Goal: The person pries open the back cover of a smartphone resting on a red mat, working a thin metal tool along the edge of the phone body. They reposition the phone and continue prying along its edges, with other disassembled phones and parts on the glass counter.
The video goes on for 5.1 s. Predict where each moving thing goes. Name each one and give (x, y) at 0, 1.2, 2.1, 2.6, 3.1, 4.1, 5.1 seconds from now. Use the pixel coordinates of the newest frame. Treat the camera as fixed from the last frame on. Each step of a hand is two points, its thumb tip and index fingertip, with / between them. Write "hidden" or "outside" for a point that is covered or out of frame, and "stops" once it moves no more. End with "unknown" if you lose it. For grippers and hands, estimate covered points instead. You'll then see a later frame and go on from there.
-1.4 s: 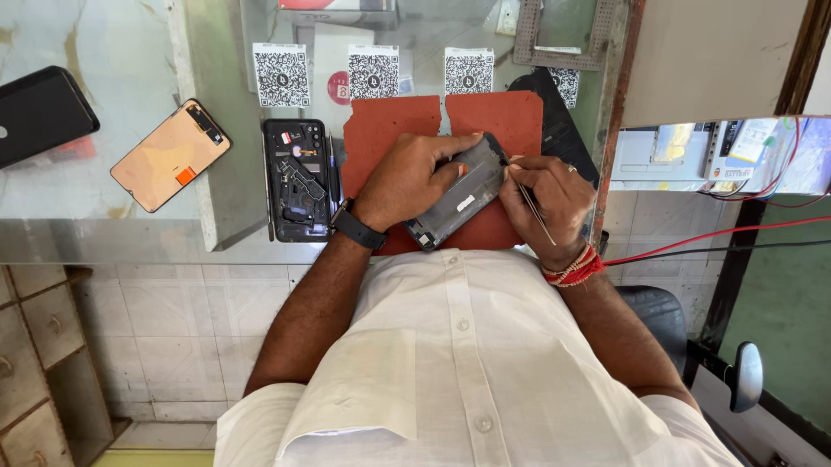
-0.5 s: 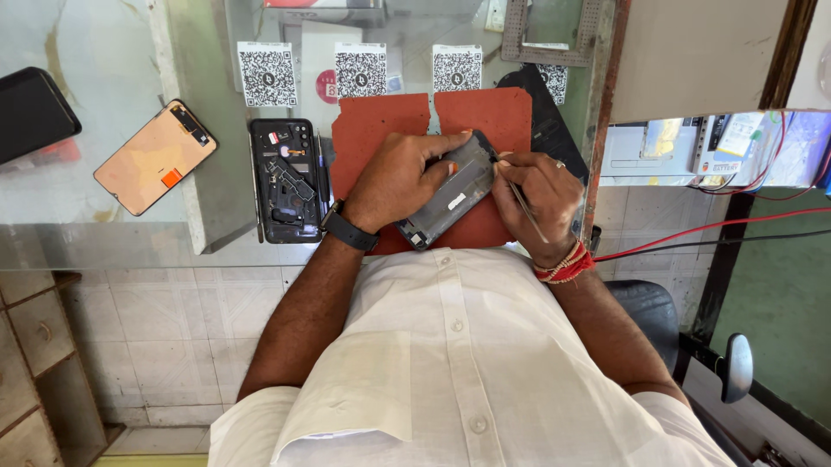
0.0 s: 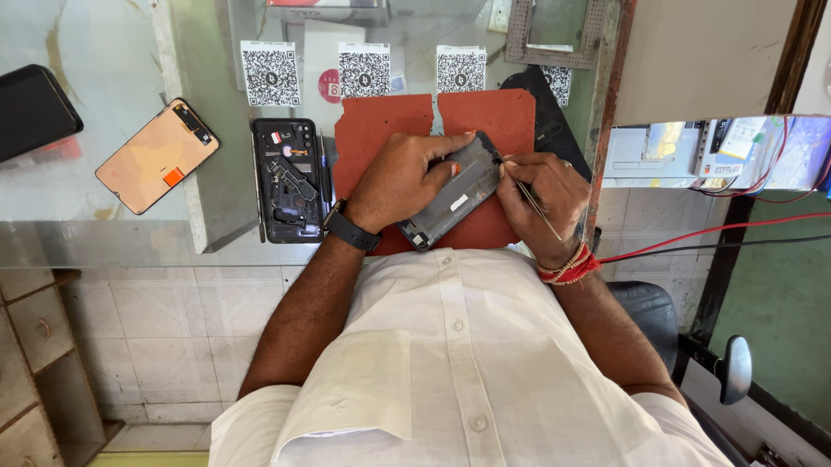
thin metal tweezers: (535, 206) (529, 210) (526, 207) (525, 207) (523, 206) (519, 204) (543, 186)
right hand: (503, 168)/(513, 172) (499, 167)/(508, 171) (498, 164)/(504, 168) (497, 167)/(508, 171) (497, 163)/(507, 169) (493, 162)/(502, 169) (505, 157)/(510, 156)

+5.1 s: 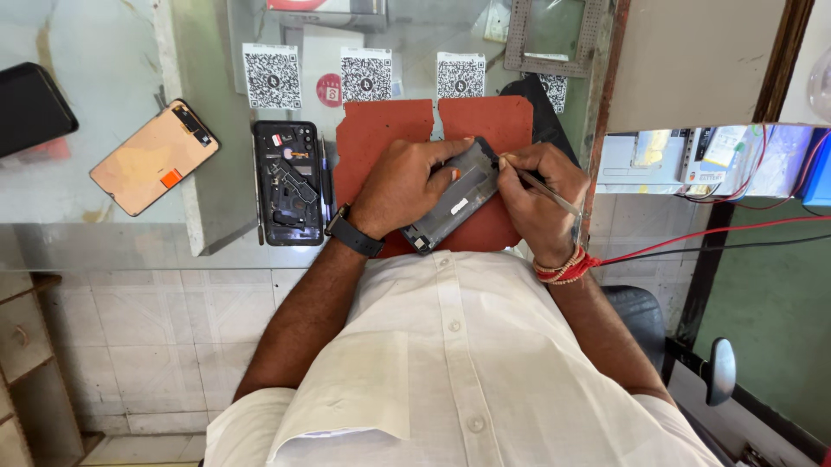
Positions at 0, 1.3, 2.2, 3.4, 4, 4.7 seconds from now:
thin metal tweezers: (541, 189) (518, 193) (529, 187) (523, 195) (508, 197) (513, 168)
left hand: (453, 175)/(469, 140) (455, 173)/(456, 151) stops
right hand: (505, 161)/(510, 160) (485, 151)/(493, 156) (495, 160)/(503, 161) (491, 154)/(499, 161) (468, 168)/(480, 168) (483, 154)/(491, 153)

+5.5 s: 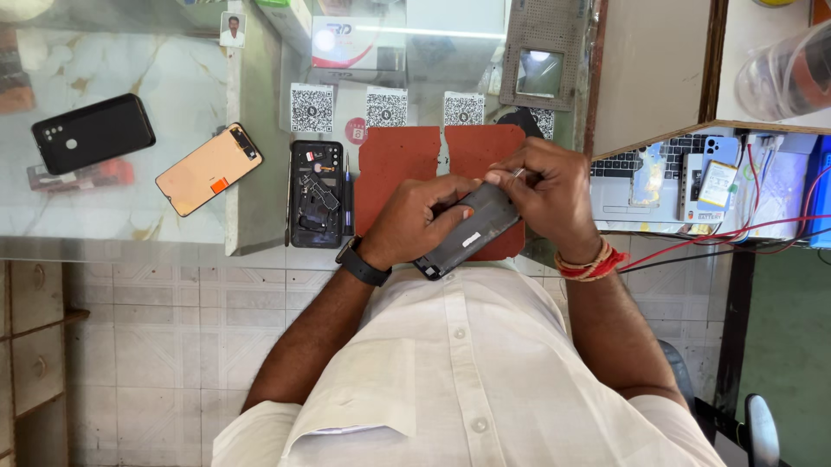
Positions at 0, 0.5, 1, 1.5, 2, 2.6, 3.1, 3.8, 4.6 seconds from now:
dark grey phone frame: (467, 228) (465, 230) (466, 212) (463, 181) (459, 194) (442, 199) (438, 200) (443, 201) (446, 206)
thin metal tweezers: (518, 173) (533, 172) (547, 171) (561, 170) (536, 137) (464, 179) (460, 173) (455, 184) (464, 182)
left hand: (466, 212)/(477, 186) (452, 219)/(474, 185) (443, 208)/(471, 167) (405, 192)/(430, 158) (436, 189)/(439, 181) (431, 183)/(436, 180) (429, 183)/(436, 179) (429, 193)/(435, 183) (440, 206)/(439, 182)
right hand: (493, 175)/(500, 172) (486, 204)/(487, 165) (529, 149)/(522, 149) (523, 166)/(519, 160) (534, 152)/(524, 154) (432, 177)/(430, 166) (426, 174)/(425, 164) (425, 191)/(422, 183) (430, 199)/(425, 191)

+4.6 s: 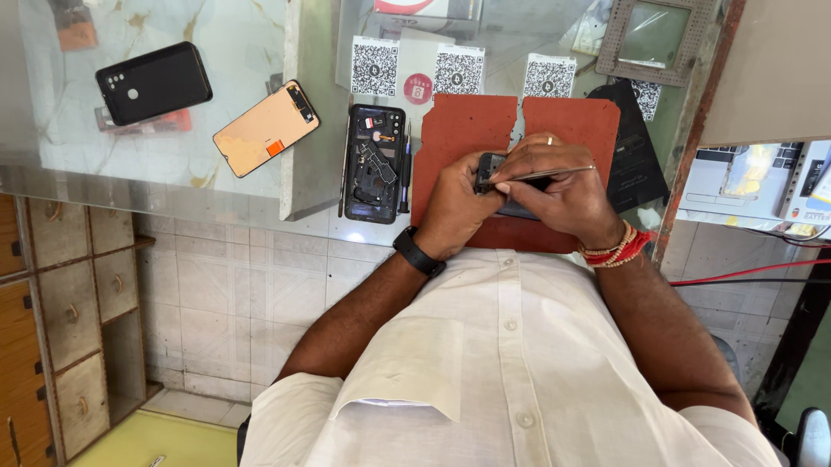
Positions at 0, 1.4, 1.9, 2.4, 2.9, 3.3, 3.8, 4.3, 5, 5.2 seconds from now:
thin metal tweezers: (545, 174) (547, 162) (548, 162) (544, 173) (543, 151) (541, 148) (549, 124) (546, 132) (548, 130) (552, 129)
right hand: (502, 188)/(498, 180) (503, 162)/(503, 158) (504, 158)/(503, 151) (508, 156)/(507, 150) (500, 160)/(499, 154) (497, 162)/(497, 156) (502, 134)/(502, 132) (501, 142)/(499, 141) (503, 142)/(501, 142) (506, 134)/(506, 134)

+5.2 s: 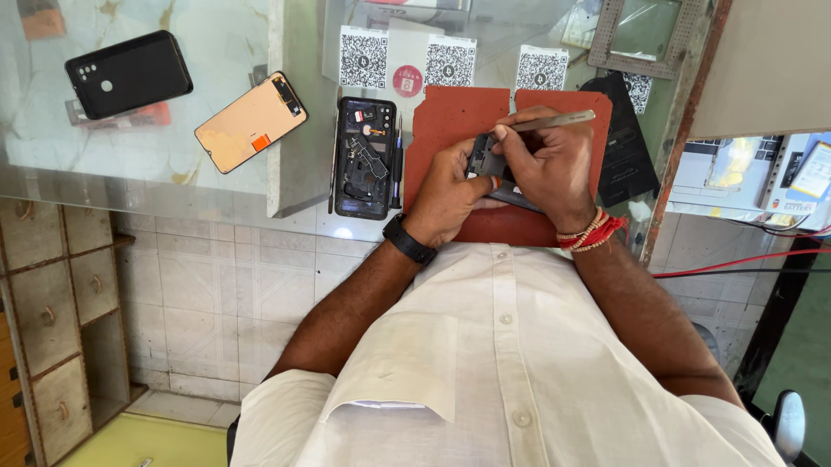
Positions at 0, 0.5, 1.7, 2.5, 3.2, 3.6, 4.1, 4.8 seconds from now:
dark grey phone frame: (513, 176) (520, 176) (537, 193) (536, 162) (522, 171) (520, 165) (520, 157) (520, 158)
thin metal tweezers: (547, 122) (571, 141) (564, 151) (611, 133) (651, 117) (626, 215) (533, 214) (534, 209)
left hand: (495, 181)/(505, 152) (496, 180)/(506, 154) (512, 202)/(518, 161) (504, 187)/(503, 131) (495, 185)/(503, 155) (476, 132)/(511, 139) (435, 119)/(508, 145) (432, 117)/(510, 148)
right hand: (500, 127)/(500, 128) (528, 139)/(529, 139) (530, 155)/(547, 139) (600, 134)/(605, 139) (631, 128)/(624, 129) (571, 207)/(577, 196) (491, 214)/(488, 206) (493, 210)/(493, 204)

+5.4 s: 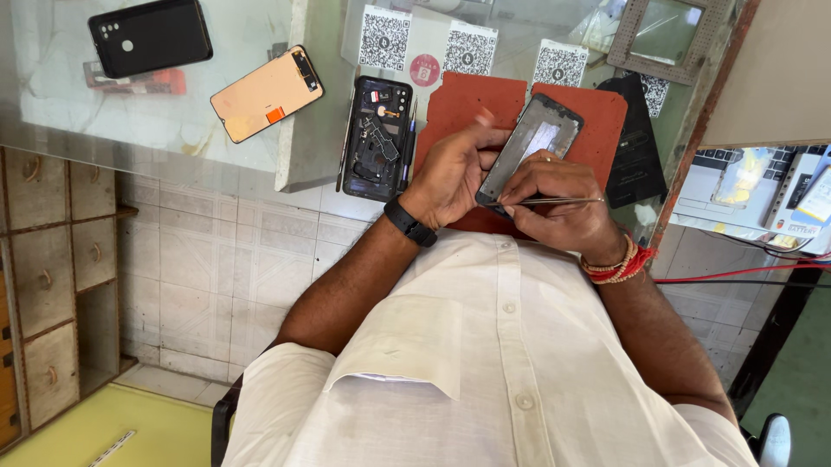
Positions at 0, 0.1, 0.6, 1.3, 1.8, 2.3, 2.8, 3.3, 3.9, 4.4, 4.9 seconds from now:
dark grey phone frame: (531, 150) (531, 149) (531, 151) (531, 153) (528, 160) (530, 167) (539, 166) (498, 142) (421, 156) (455, 192) (461, 213)
thin metal tweezers: (551, 201) (552, 200) (544, 206) (559, 190) (586, 162) (605, 139) (733, 151) hidden hidden (548, 277) hidden
left hand: (481, 117)/(523, 139) (498, 150)/(522, 137) (498, 156)/(523, 138) (492, 143)/(516, 140) (499, 174)/(524, 137) (499, 178)/(526, 140) (517, 171)/(528, 138) (474, 158)/(472, 116) (412, 173)/(400, 141) (422, 216)/(441, 185) (475, 225)/(495, 198)
right hand: (509, 211)/(513, 207) (510, 212)/(514, 206) (498, 206)/(506, 204) (515, 175)/(522, 175) (544, 145)/(547, 142) (577, 114)/(586, 113) (703, 114)/(671, 123) (649, 123)/(632, 128) (565, 142)/(546, 148) (482, 252)/(480, 243) (506, 204)/(522, 213)

